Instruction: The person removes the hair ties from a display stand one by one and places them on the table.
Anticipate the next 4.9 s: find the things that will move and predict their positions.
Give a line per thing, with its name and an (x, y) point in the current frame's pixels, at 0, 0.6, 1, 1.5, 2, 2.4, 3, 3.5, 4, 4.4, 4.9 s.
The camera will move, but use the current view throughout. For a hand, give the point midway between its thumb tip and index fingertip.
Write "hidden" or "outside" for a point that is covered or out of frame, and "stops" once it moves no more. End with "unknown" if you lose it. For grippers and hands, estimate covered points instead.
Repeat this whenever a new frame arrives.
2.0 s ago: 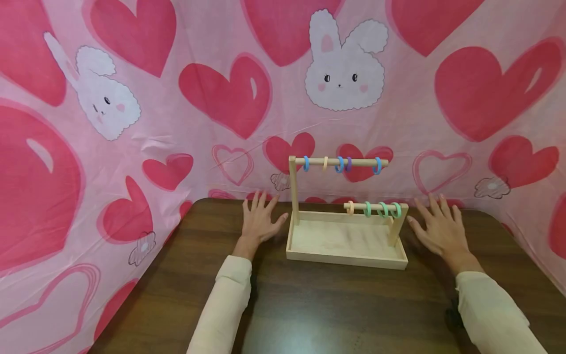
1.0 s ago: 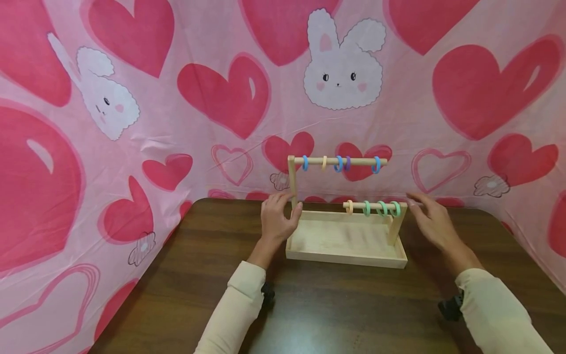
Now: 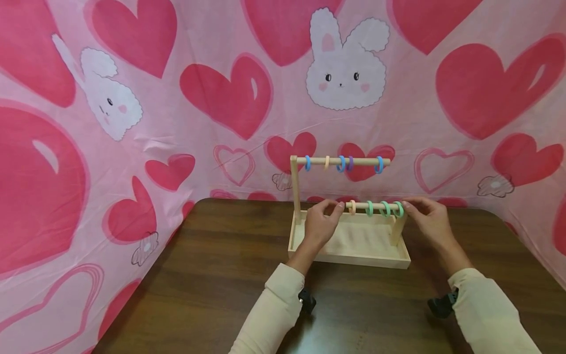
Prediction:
cream hair tie: (353, 207) (353, 207) (354, 206) (354, 207) (354, 206) (353, 205) (347, 204) (342, 202) (340, 204) (339, 207) (339, 211)
left hand: (344, 206) (355, 214) (360, 214) (359, 215) (358, 213) (356, 211) (351, 209) (345, 208) (341, 209) (342, 212) (341, 215)

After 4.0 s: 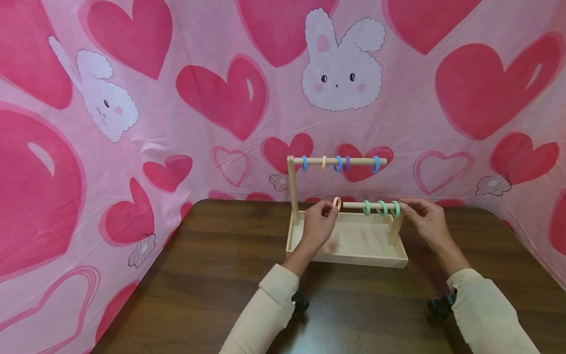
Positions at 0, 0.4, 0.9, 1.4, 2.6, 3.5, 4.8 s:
cream hair tie: (337, 205) (336, 208) (336, 211) (342, 215) (372, 243) (392, 271) (398, 283)
left hand: (338, 209) (339, 212) (338, 216) (341, 221) (371, 248) (392, 277) (398, 291)

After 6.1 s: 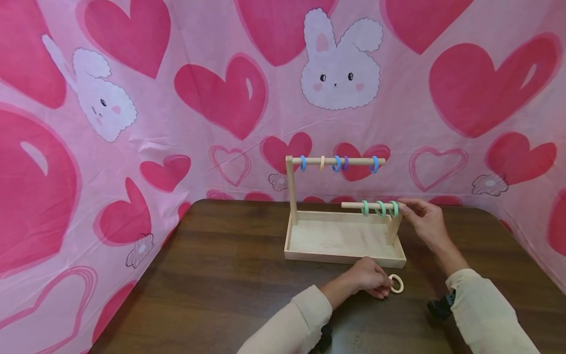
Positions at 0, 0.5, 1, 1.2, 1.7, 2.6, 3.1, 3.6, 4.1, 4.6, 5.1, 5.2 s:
left hand: (396, 292) (393, 291) (388, 283) (387, 276) (378, 254) (364, 223) (365, 218) (368, 215) stops

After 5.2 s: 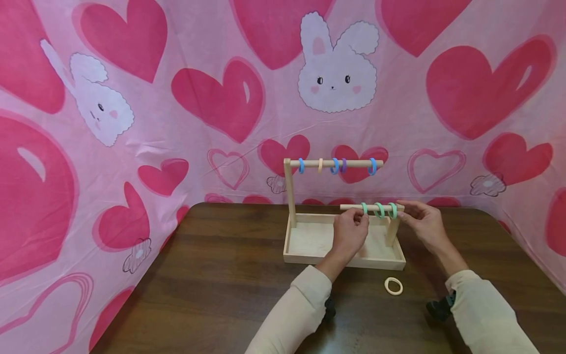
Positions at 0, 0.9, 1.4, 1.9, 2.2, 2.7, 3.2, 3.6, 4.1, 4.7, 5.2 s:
mint green hair tie: (364, 209) (358, 207) (351, 206) (346, 207) (343, 207) (339, 207) (333, 208) (333, 211) (338, 218) (348, 229) (358, 240)
left hand: (370, 216) (363, 214) (356, 213) (353, 213) (349, 212) (343, 213) (337, 214) (335, 216) (338, 224) (348, 236) (357, 247)

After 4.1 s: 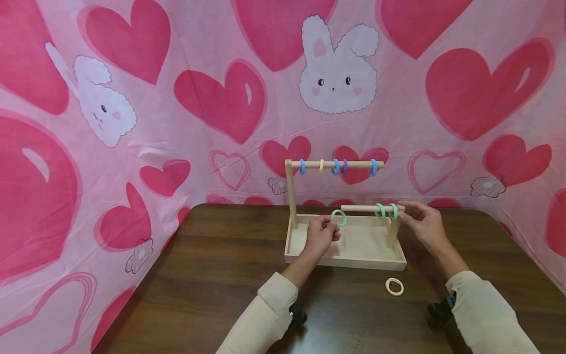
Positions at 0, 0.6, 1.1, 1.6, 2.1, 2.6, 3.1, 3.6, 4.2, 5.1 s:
mint green hair tie: (339, 218) (349, 230) (359, 240) (368, 255) (373, 271) (375, 277) (374, 282) stops
left hand: (339, 224) (348, 237) (358, 248) (367, 261) (371, 274) (373, 282) (371, 287) (371, 291) (367, 291) (363, 281)

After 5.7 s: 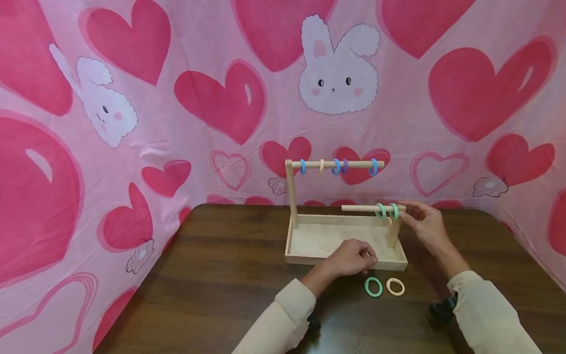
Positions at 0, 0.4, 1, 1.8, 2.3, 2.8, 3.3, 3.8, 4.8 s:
mint green hair tie: (381, 210) (381, 210) (381, 210) (383, 210) (382, 210) (381, 210) (381, 210) (378, 210) (368, 208)
left hand: (378, 264) (379, 251) (381, 226) (390, 220) (388, 218) (388, 218) (386, 218) (383, 217) (373, 215)

